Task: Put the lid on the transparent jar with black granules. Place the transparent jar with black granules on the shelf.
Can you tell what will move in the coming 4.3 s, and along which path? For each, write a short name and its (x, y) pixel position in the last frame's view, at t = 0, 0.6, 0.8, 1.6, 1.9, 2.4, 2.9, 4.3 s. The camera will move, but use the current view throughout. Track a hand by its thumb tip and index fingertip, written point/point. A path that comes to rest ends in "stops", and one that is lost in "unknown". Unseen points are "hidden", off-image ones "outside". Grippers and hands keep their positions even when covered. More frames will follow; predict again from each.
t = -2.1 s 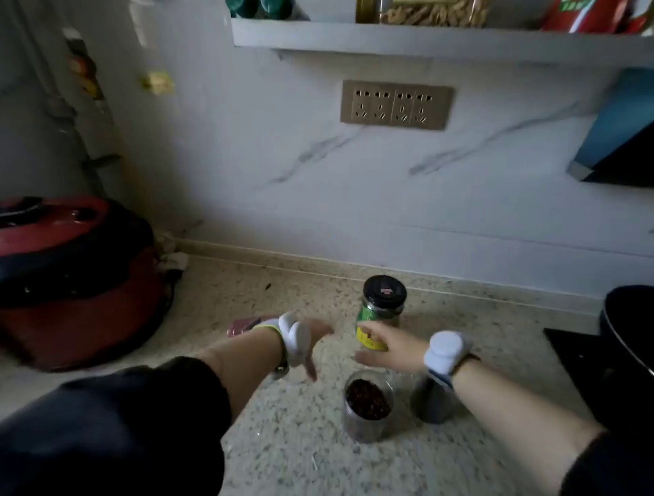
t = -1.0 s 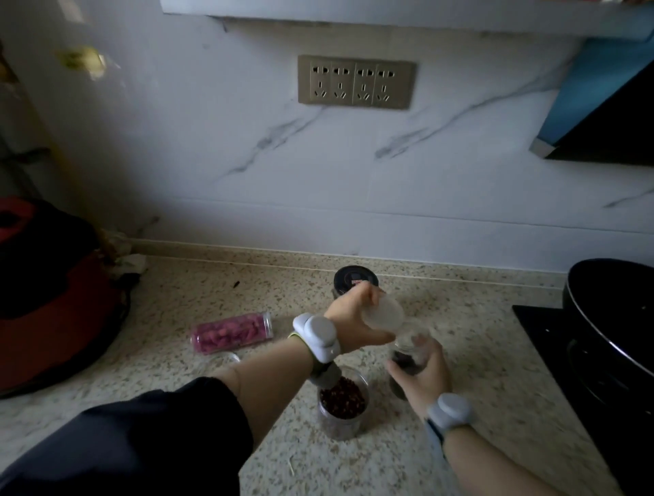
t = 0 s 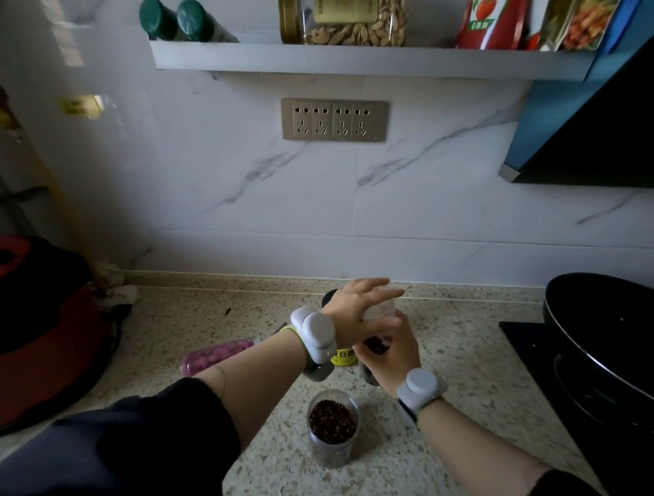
tall clear jar with black contents: (374, 350) (378, 344) (377, 351) (328, 336) (313, 352) (308, 370) (282, 394) (278, 385)
frosted white plastic lid: (378, 310) (373, 307) (371, 316) (327, 289) (301, 301) (302, 306) (286, 357) (278, 358)
short clear jar with dark granules: (333, 428) (333, 428) (333, 428) (333, 428) (333, 428) (333, 428) (333, 428) (274, 458)
left hand: (398, 322)/(403, 288) (380, 321)/(380, 292) (374, 334)/(391, 301) (358, 281)/(337, 271) (322, 319)/(323, 268) (324, 304)/(318, 295) (310, 367)/(300, 341) (236, 397)/(208, 367)
right hand: (352, 335)/(363, 317) (358, 340)/(374, 308) (357, 347)/(370, 316) (302, 323)/(311, 296) (289, 340)/(302, 309) (285, 346)/(302, 319) (344, 368)/(342, 355) outside/(277, 422)

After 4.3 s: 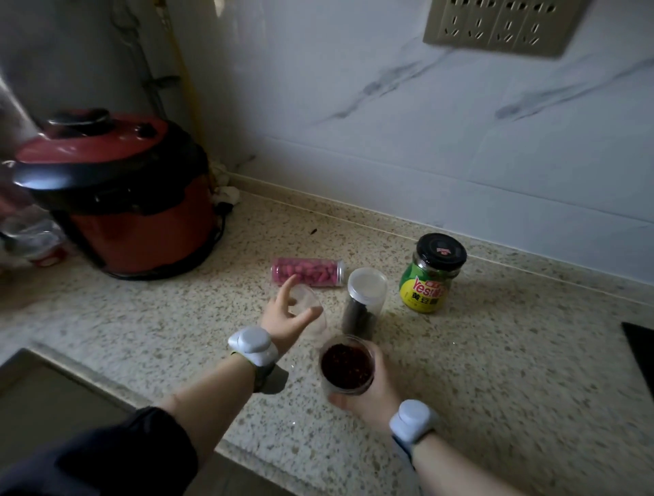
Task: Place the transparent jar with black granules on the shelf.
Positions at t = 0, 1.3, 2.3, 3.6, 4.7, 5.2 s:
short clear jar with dark granules: (346, 369) (322, 355) (319, 339) (312, 307) (475, 27) outside
wide clear plastic lid: (305, 309) (322, 345) (321, 328) (317, 287) outside outside
left hand: (323, 307)/(300, 274) (337, 384)/(339, 322) (327, 363)/(339, 304) (342, 303)/(346, 277) (526, 0)/outside outside
right hand: (323, 398)/(352, 340) (301, 382)/(319, 332) (300, 365)/(326, 294) (285, 318)/(302, 269) (450, 32)/outside outside

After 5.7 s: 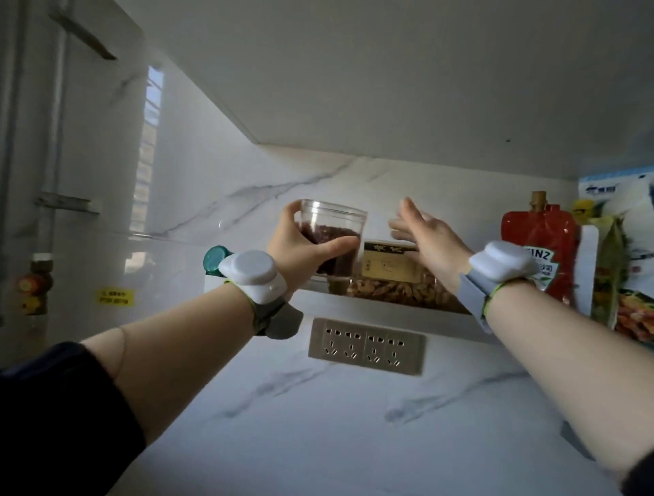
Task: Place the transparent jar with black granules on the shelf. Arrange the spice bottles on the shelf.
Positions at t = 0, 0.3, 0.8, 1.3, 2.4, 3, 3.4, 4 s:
short clear jar with dark granules: (330, 240) (316, 246) (362, 261) (399, 271) (400, 285) (407, 283) (405, 283) (400, 279)
wide clear plastic lid: (333, 210) (318, 219) (361, 235) (399, 244) (401, 266) (409, 264) (407, 265) (400, 262)
gold-lidded jar of dried root slices: (393, 274) (379, 271) (453, 253) (469, 259) (478, 261) (474, 261) (478, 263) (471, 254)
left hand: (352, 241)/(315, 201) (337, 245)/(298, 207) (387, 256)/(337, 225) (419, 268)/(384, 237) (412, 288)/(382, 252) (413, 288)/(399, 253) (413, 289)/(398, 254) (336, 257)/(329, 217)
right hand: (390, 204)/(380, 214) (384, 299)/(383, 229) (422, 273)/(498, 226) (464, 254)/(502, 218) (473, 261)/(518, 229) (441, 214)/(467, 217) (453, 211)/(461, 209) (352, 237)/(347, 215)

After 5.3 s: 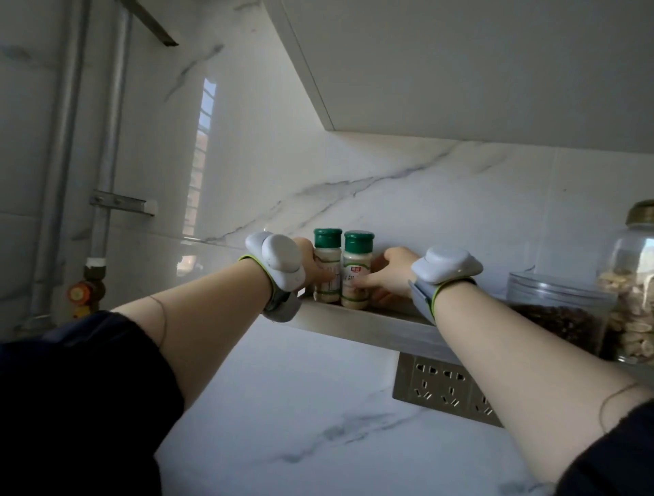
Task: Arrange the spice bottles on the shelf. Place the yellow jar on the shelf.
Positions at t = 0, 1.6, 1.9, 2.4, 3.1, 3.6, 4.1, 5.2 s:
short clear jar with dark granules: (558, 315) (558, 315) (558, 315) (558, 315) (558, 315) (558, 315) (558, 315) (455, 301)
wide clear plastic lid: (561, 285) (561, 285) (561, 285) (561, 285) (561, 285) (561, 285) (561, 285) (464, 276)
green-capped spice bottle: (357, 270) (351, 269) (352, 266) (347, 258) stops
left hand: (327, 273)/(313, 277) (322, 277)/(305, 245) (320, 277)/(292, 242) (325, 393)/(303, 337) outside outside outside/(566, 460) (498, 283)/(431, 230)
right hand: (344, 284)/(367, 277) (342, 286)/(353, 288) (342, 283)/(365, 281) (429, 358)/(438, 340) outside outside outside (610, 195)/outside

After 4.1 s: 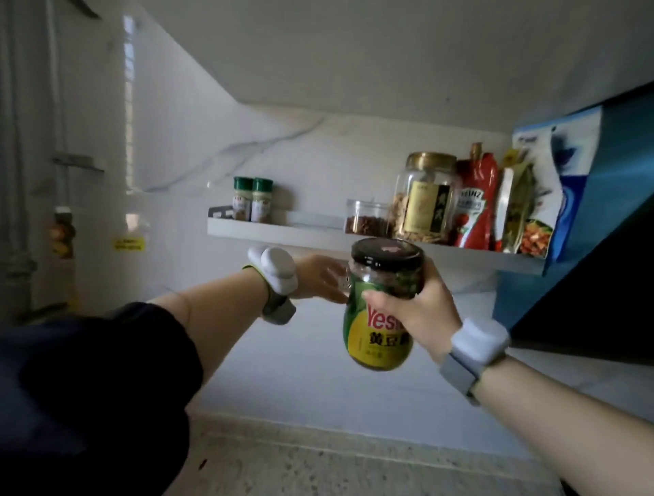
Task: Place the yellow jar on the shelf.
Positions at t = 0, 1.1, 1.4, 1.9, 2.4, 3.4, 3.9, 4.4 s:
short clear jar with dark granules: (368, 219) (319, 224) (312, 223) (321, 222) (320, 223) (324, 222) stops
wide clear plastic lid: (369, 205) (321, 208) (313, 208) (320, 208) (320, 208) (326, 207) stops
yellow and green soybean paste jar: (381, 304) (371, 174) (350, 195) (356, 205) (358, 206) (367, 211) stops
left hand: (343, 303)/(343, 282) (340, 211)/(311, 182) (328, 215)/(298, 180) (333, 220)/(311, 187) (333, 219)/(309, 184) (337, 217)/(317, 183) (342, 220)/(319, 183) (341, 230)/(319, 185)
right hand: (364, 299)/(391, 256) (359, 161)/(395, 143) (332, 183)/(371, 170) (342, 195)/(384, 172) (350, 201)/(375, 188) (423, 179)/(423, 161) (431, 180)/(426, 160) (423, 181)/(428, 161)

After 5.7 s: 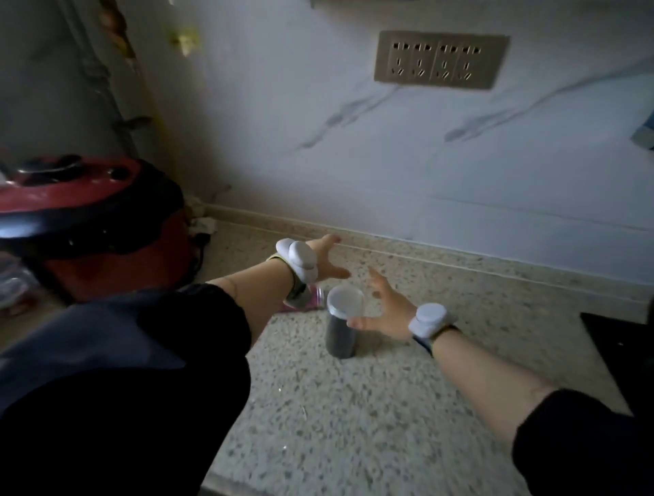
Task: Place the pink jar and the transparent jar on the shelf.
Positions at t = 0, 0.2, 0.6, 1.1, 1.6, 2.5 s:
tall clear jar with black contents: (342, 327) (343, 326) (341, 324) (351, 99) outside outside
frosted white plastic lid: (345, 301) (347, 300) (349, 300) (368, 35) outside outside
slim pink jar with silver lid: (304, 301) (298, 294) (297, 302) (303, 110) outside outside
left hand: (350, 272)/(336, 236) (295, 307)/(284, 276) (290, 319)/(287, 298) (315, 150)/(319, 129) outside outside
right hand: (342, 321)/(366, 266) (334, 339)/(356, 294) (330, 325)/(348, 297) (334, 95)/(354, 74) outside outside

